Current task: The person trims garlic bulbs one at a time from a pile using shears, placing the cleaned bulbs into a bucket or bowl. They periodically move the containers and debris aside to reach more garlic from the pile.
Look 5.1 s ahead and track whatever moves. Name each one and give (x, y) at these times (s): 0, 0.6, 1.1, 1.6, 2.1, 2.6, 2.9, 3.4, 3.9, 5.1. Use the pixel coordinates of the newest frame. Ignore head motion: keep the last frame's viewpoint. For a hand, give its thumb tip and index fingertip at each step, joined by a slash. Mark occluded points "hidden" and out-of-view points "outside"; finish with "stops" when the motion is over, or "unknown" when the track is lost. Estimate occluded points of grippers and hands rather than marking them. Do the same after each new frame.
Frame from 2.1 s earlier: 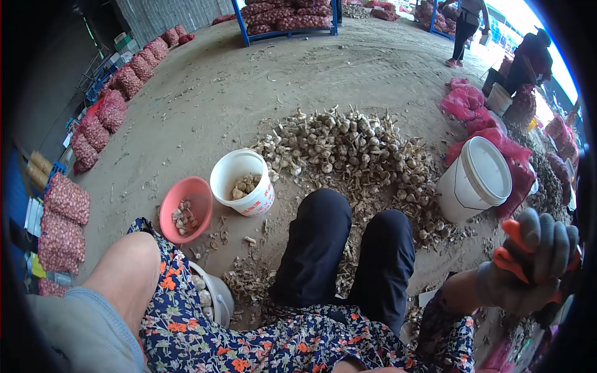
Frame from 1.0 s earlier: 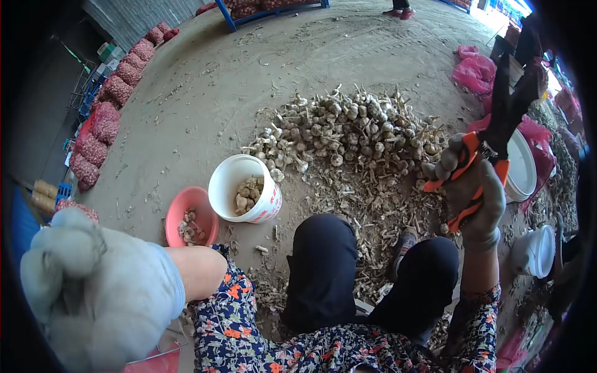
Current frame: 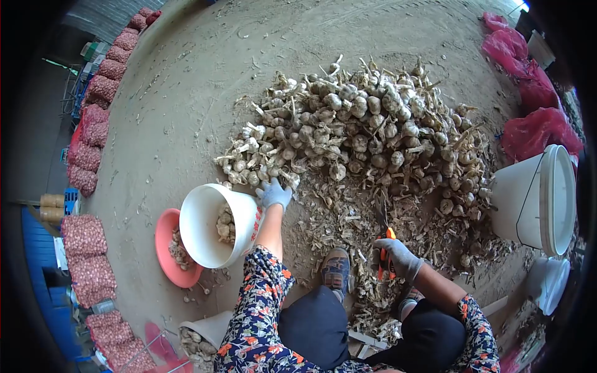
orange-handled shears: (387, 229) (391, 247) (377, 236) (379, 242) (381, 241) (390, 250) (376, 241) (393, 238) (394, 236) (387, 244)
garlic bulb: (290, 180) (287, 208) (338, 214) (349, 217) (349, 218) (334, 209) (355, 221) hidden hidden hidden
garlic bulb: (338, 172) (338, 172) (338, 172) (338, 172) (338, 172) (338, 172) (338, 172) (338, 172) (338, 172) (363, 225)
left hand: (288, 190)/(272, 181) (286, 212)/(275, 202) (352, 225)/(335, 198) (358, 232)/(347, 205) (360, 231)/(345, 206) (339, 218)/(336, 202) (359, 227)/(354, 221) (268, 186)/(262, 164) (334, 185)/(326, 168) (364, 241)/(364, 212)
right hand: (374, 243)/(376, 250) (382, 260)/(384, 262) (384, 248)/(387, 224) (382, 252)/(391, 241) (384, 251)/(392, 238) (383, 268)/(384, 257) (367, 256)/(369, 253) (385, 253)/(388, 255) (384, 249)/(387, 253) (390, 256)/(396, 236)

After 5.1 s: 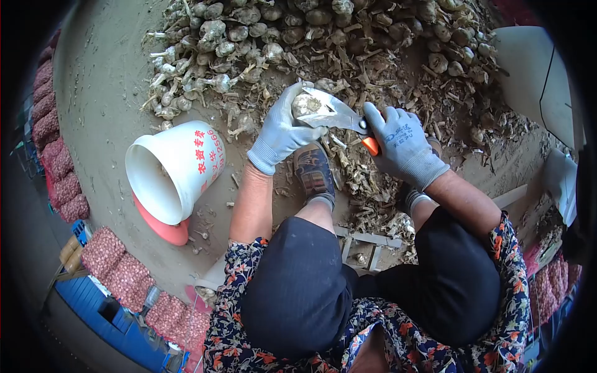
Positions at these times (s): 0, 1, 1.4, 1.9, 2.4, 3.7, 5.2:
orange-handled shears: (361, 125) (361, 148) (367, 145) (364, 146) (341, 139) (365, 149) (380, 145)
garlic bulb: (308, 107) (304, 123) (269, 130) hidden hidden hidden hidden
garlic bulb: (245, 122) (245, 122) (256, 123) (271, 125) (286, 128) (214, 146) hidden
left hand: (322, 129)/(310, 87) (306, 128)/(306, 106) (274, 131)/(262, 109) (249, 130)/(240, 125) (297, 140)/(286, 110) (206, 138)/(206, 139) (260, 61)/(258, 54)
right hand: (371, 141)/(371, 111) (356, 169)/(362, 151) (363, 162)/(367, 150) (364, 165)/(370, 154) (354, 152)/(351, 123) (357, 169)/(364, 168) (374, 165)/(380, 164)

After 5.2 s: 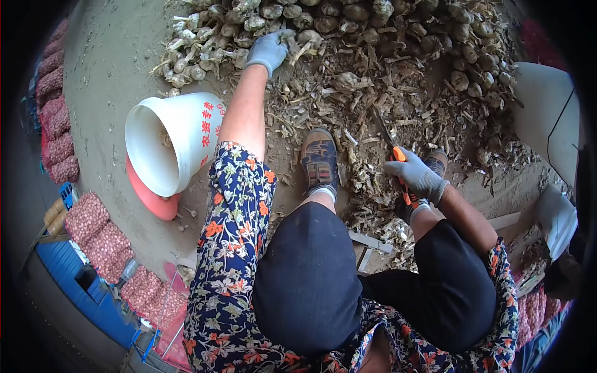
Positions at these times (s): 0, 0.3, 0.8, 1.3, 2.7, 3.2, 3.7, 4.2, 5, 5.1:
orange-handled shears: (394, 147) (405, 149) (438, 175) (440, 174) (397, 140) (395, 145) (387, 162) (401, 145) (406, 132) (405, 133)
handful of garlic bulbs: (285, 39) (276, 77) (539, 63) hidden hidden hidden hidden hidden hidden hidden
garlic bulb: hidden hidden hidden hidden (355, 104) (363, 115) (359, 146) hidden hidden hidden
long-stemmed garlic bulb: (309, 39) (309, 39) (309, 39) (309, 39) (309, 39) (309, 39) (309, 39) (309, 39) (371, 99) (370, 101)
left hand: (287, 43)/(286, 36) (259, 70)/(271, 67) unknown
right hand: (385, 166)/(390, 166) (394, 165)/(399, 171) (433, 188)/(434, 173) (437, 183)/(437, 171) (394, 156)/(402, 128) (395, 160)/(404, 140) (393, 175)/(397, 162) (401, 156)/(406, 143) (408, 150)/(419, 121) (407, 151)/(418, 123)

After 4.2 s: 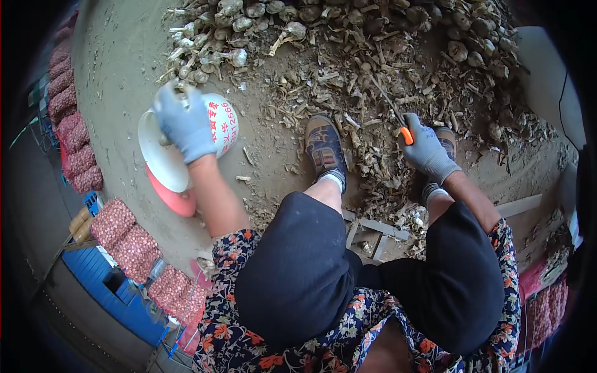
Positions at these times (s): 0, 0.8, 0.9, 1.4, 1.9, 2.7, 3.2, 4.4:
orange-handled shears: (401, 123) (399, 107) (399, 108) (405, 114) (410, 121) (401, 122) (400, 119) (396, 114)
long-stemmed garlic bulb: (295, 31) (349, 76) (349, 78) (347, 90) (334, 73) (242, 82) hidden hidden
white garlic bulb: (238, 57) (238, 57) (238, 57) (238, 57) (238, 57) (238, 57) (238, 56) (342, 77)
left hand: (186, 90)/(172, 81) (368, 101)/(352, 60) (365, 102)/(354, 65) (360, 108)/(354, 79) (346, 77)/(341, 68) (227, 81)/(245, 79) (241, 53)/(229, 65) (350, 96)/(343, 54)
right hand: (402, 135)/(407, 121) (404, 126)/(411, 94) (403, 127)/(411, 97) (409, 129)/(415, 108) (409, 136)/(416, 123) (395, 135)/(403, 124) (394, 133)/(403, 125) (399, 132)/(404, 111)

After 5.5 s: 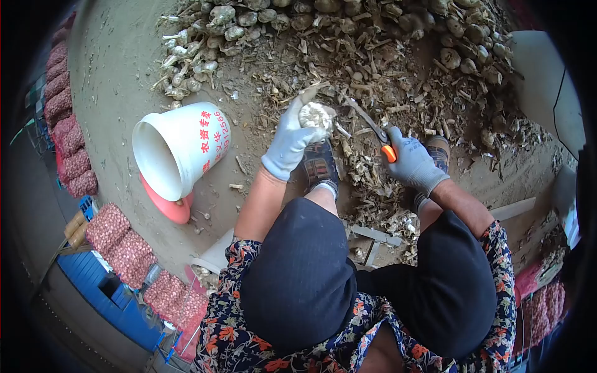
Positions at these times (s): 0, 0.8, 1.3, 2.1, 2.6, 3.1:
orange-handled shears: (383, 140) (395, 134) (400, 131) (389, 116) (403, 129) (377, 122)
garlic bulb: hidden (248, 23) (263, 59) (337, 85) (318, 80) (335, 89)
left hand: (324, 128)/(315, 94) (260, 22)/(234, 16) (272, 64)/(251, 52) (346, 110)/(337, 63) (331, 88)/(310, 57) (343, 104)/(334, 72)
right hand: (386, 153)/(393, 141) (390, 149)/(399, 135) (397, 147)/(403, 129) (394, 131)/(403, 108) (398, 146)/(406, 136) (364, 143)/(373, 137)

